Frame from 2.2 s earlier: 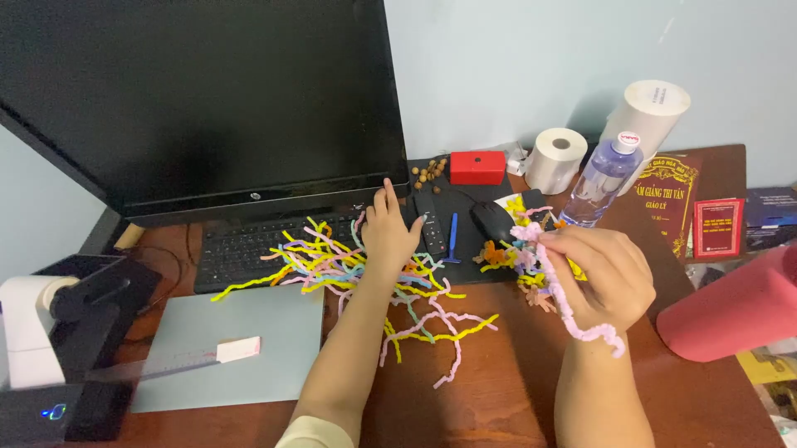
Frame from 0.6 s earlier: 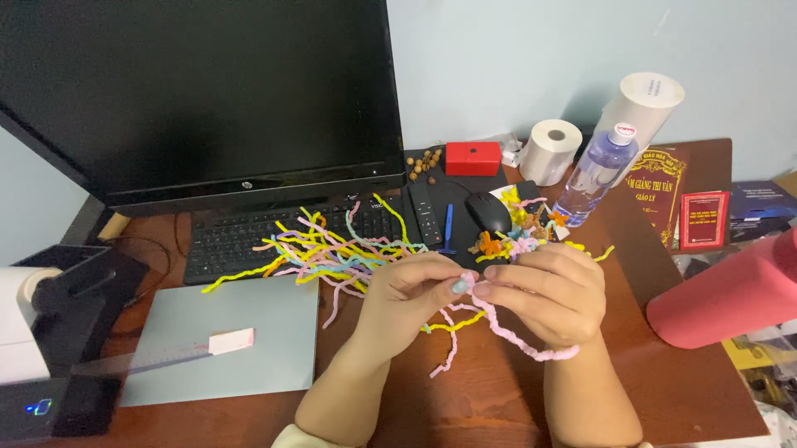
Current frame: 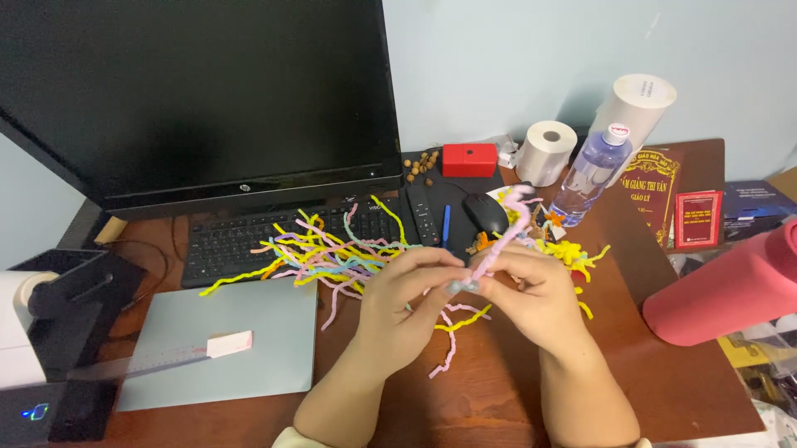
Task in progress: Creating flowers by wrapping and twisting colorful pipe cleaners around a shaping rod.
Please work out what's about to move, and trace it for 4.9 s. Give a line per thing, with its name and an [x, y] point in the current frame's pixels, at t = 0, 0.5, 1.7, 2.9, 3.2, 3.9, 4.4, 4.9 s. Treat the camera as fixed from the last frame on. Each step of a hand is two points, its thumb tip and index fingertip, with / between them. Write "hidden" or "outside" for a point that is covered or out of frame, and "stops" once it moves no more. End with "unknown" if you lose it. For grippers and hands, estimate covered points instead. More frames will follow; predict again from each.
light pink pipe cleaner: [492, 255] [495, 258] [465, 265] [444, 269] [445, 271] [469, 247] [465, 245] [466, 284]
left hand: [454, 281]/[470, 271] [460, 277]/[469, 266] [449, 249]/[454, 248] [446, 247]/[420, 202] [448, 248]/[413, 200] [452, 261]/[454, 246] [452, 260]/[459, 250] [461, 283]/[463, 288]
right hand: [470, 277]/[468, 278] [508, 280]/[501, 273] [467, 258]/[465, 255] [471, 246]/[458, 251] [460, 250]/[459, 250] [470, 255]/[470, 255] [498, 250]/[486, 241] [477, 261]/[478, 263]

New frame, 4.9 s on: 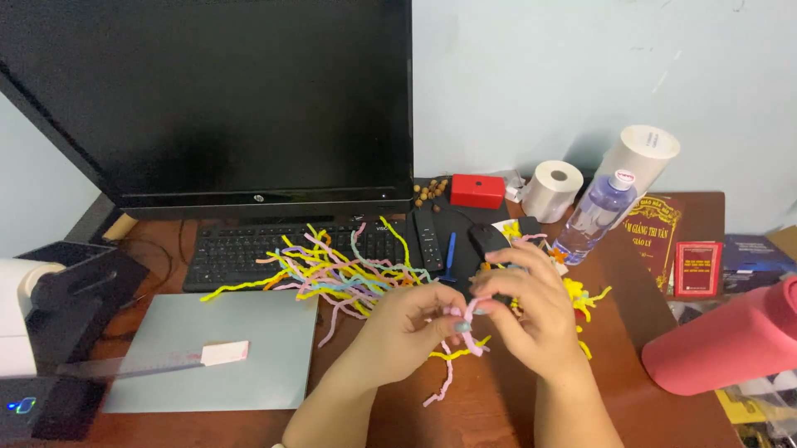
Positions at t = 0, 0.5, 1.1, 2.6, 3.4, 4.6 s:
light pink pipe cleaner: [468, 319] [450, 285] [439, 282] [463, 283] [452, 263] [450, 272]
left hand: [463, 317]/[464, 322] [436, 283]/[435, 287] [448, 285]/[432, 245] [452, 281]/[461, 268] [458, 276]/[458, 274] [445, 270]/[449, 266]
right hand: [481, 296]/[481, 299] [458, 298]/[452, 291] [483, 294]/[463, 291] [474, 275]/[469, 277] [484, 276]/[472, 263] [451, 287]/[452, 285]

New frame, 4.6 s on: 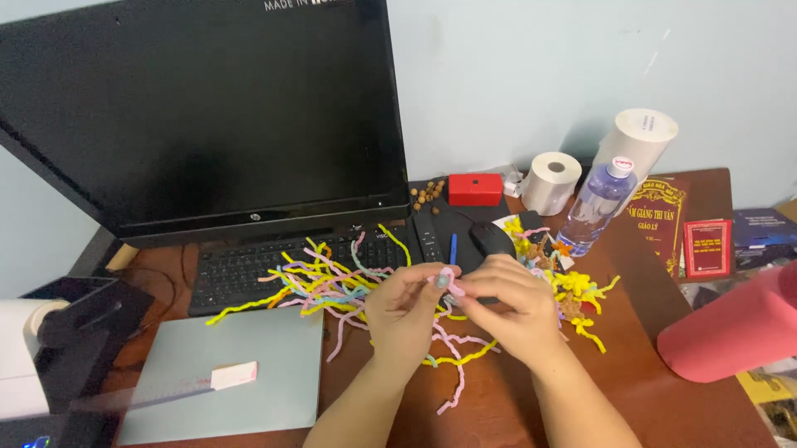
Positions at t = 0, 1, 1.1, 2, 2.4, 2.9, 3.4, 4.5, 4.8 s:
light pink pipe cleaner: [448, 280] [452, 287] [449, 288] [460, 287] [472, 293] [480, 290] [461, 295] [465, 295] [469, 291]
left hand: [444, 278]/[448, 273] [447, 276]/[418, 237] [450, 276]/[418, 236] [452, 288]/[427, 246] [460, 297]/[467, 290] [462, 293]/[473, 287] [464, 306]/[464, 286] [474, 301]/[472, 288] [463, 298]/[471, 281]
right hand: [451, 294]/[452, 293] [466, 283]/[463, 275] [464, 286]/[456, 287] [460, 297]/[452, 291] [482, 297]/[482, 297] [484, 290]/[483, 286] [497, 286]/[484, 284] [488, 289]/[483, 292] [474, 296]/[475, 284]

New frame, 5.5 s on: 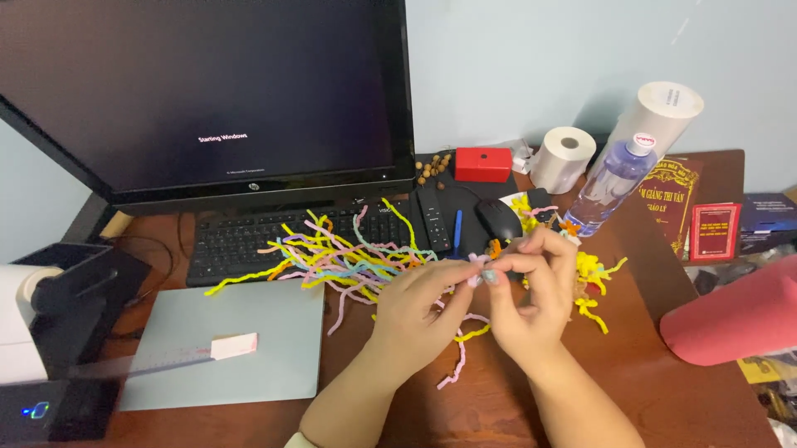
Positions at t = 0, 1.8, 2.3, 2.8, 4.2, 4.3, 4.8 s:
light pink pipe cleaner: [478, 269] [499, 276] [495, 293] [487, 276] [493, 281] [487, 277] [474, 265]
left hand: [467, 280]/[477, 269] [492, 277]/[500, 271] [484, 299]/[491, 288] [477, 288]/[490, 273] [494, 317]/[488, 275] [484, 302]/[480, 265] [535, 340]/[537, 329]

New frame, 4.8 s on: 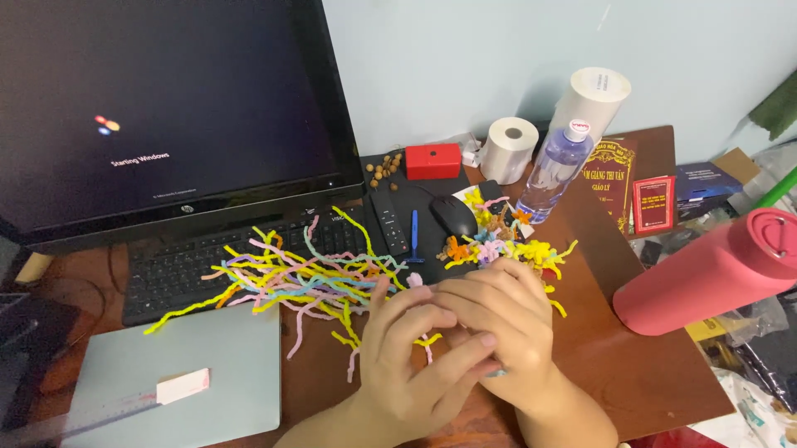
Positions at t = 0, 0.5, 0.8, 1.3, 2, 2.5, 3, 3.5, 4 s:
light pink pipe cleaner: [416, 281] [414, 279] [412, 278] [411, 278] [438, 278] [431, 250] [432, 261] stops
left hand: [488, 352]/[487, 341] [480, 336]/[477, 337] [474, 336]/[474, 334] [463, 339]/[482, 352] [433, 284]/[430, 266] [422, 262]/[429, 246] [429, 267]/[435, 250] [433, 270]/[429, 238] [423, 281]/[420, 233]
right hand: [454, 311]/[435, 310] [452, 307]/[435, 310] [446, 311]/[433, 308] [447, 315]/[432, 308] [451, 288]/[439, 275] [448, 260]/[436, 252] [444, 269]/[436, 252] [450, 259]/[449, 250] [450, 258]/[449, 250]

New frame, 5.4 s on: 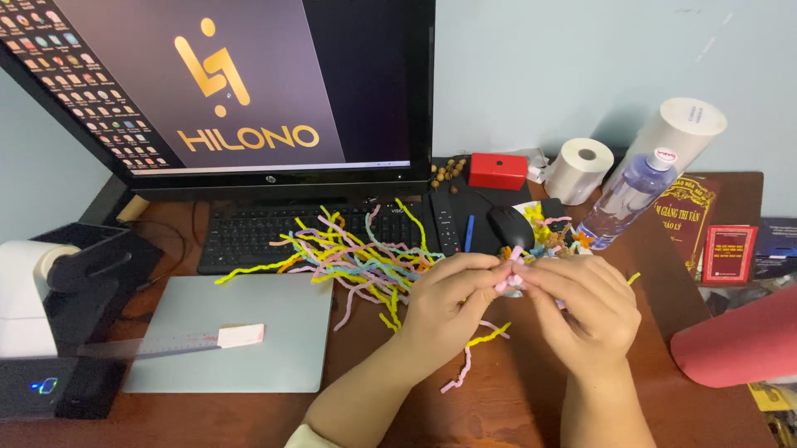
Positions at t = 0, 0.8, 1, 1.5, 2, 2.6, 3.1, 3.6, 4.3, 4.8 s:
light pink pipe cleaner: [511, 271] [501, 258] [496, 253] [512, 287] [509, 295] [520, 266] [518, 283] [524, 270] [570, 259] [604, 251]
left hand: [499, 279]/[509, 273] [503, 265]/[504, 247] [487, 258]/[497, 247] [499, 277]/[512, 276] [508, 291]/[512, 284] [506, 285]/[514, 257] [514, 298]/[517, 279] [531, 331]/[524, 264] [475, 294]/[440, 222] [468, 291]/[470, 250]
right hand: [524, 276]/[519, 275] [520, 261]/[509, 257] [524, 273]/[504, 256] [523, 275]/[510, 271] [507, 275]/[498, 282] [521, 274]/[522, 266] [534, 280]/[527, 285] [545, 276]/[535, 282] [551, 251]/[550, 231] [447, 258]/[441, 234]

